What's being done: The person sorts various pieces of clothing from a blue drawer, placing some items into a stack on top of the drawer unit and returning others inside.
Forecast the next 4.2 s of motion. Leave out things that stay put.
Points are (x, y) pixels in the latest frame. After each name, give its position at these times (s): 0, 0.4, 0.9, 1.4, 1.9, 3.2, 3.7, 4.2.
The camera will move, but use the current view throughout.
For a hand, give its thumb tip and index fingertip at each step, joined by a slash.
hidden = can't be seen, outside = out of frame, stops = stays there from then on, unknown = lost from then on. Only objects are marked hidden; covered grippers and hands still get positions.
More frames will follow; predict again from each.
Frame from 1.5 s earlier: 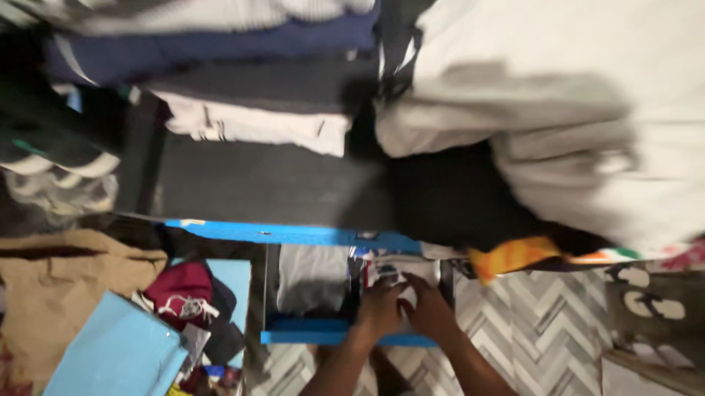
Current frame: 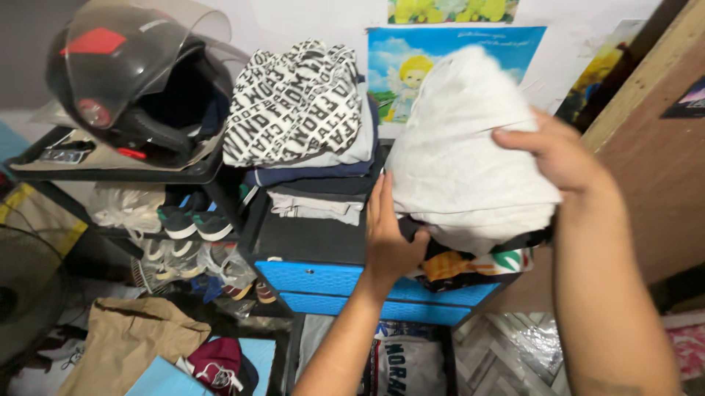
folded light gray garment: (468, 154) (443, 215) (324, 346) (345, 353) (341, 346) (316, 342) (318, 353) (318, 353)
black-and-white letter-print garment: (295, 105) (295, 105) (295, 105) (295, 105) (295, 105) (295, 105) (295, 105) (300, 120)
left hand: (416, 227)/(386, 175) (303, 284)/(332, 231) (286, 363)/(282, 341) (313, 343)/(305, 340) (328, 359)/(321, 342) (329, 355)/(327, 344) (257, 199)/(213, 168) (246, 169)/(251, 146)
right hand: (497, 135)/(483, 106) (474, 258)/(457, 212) (338, 359)/(346, 322) (363, 359)/(379, 350) (350, 352)/(359, 326) (326, 355)/(328, 333) (316, 218)/(334, 173) (306, 143)/(274, 146)

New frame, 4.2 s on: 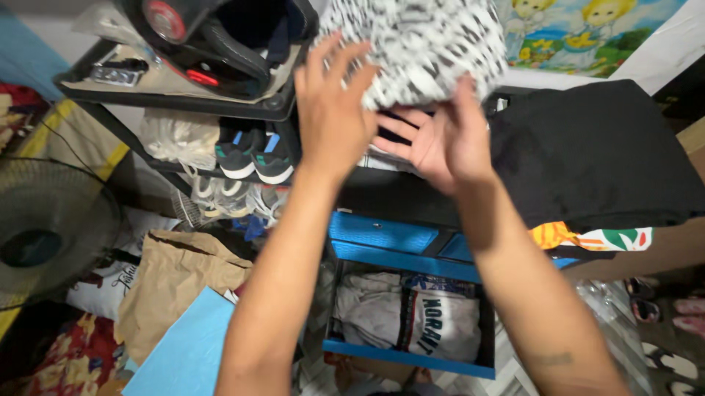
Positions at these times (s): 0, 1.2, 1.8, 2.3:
black-and-white letter-print garment: (416, 46) (391, 228) (366, 312) (379, 304)
left hand: (361, 106)/(375, 74) (334, 215)/(337, 191) (343, 304)/(340, 292) (345, 302)/(348, 287)
right hand: (466, 79)/(402, 78) (524, 234)/(475, 188) (400, 325)/(399, 310) (403, 326)/(396, 320)

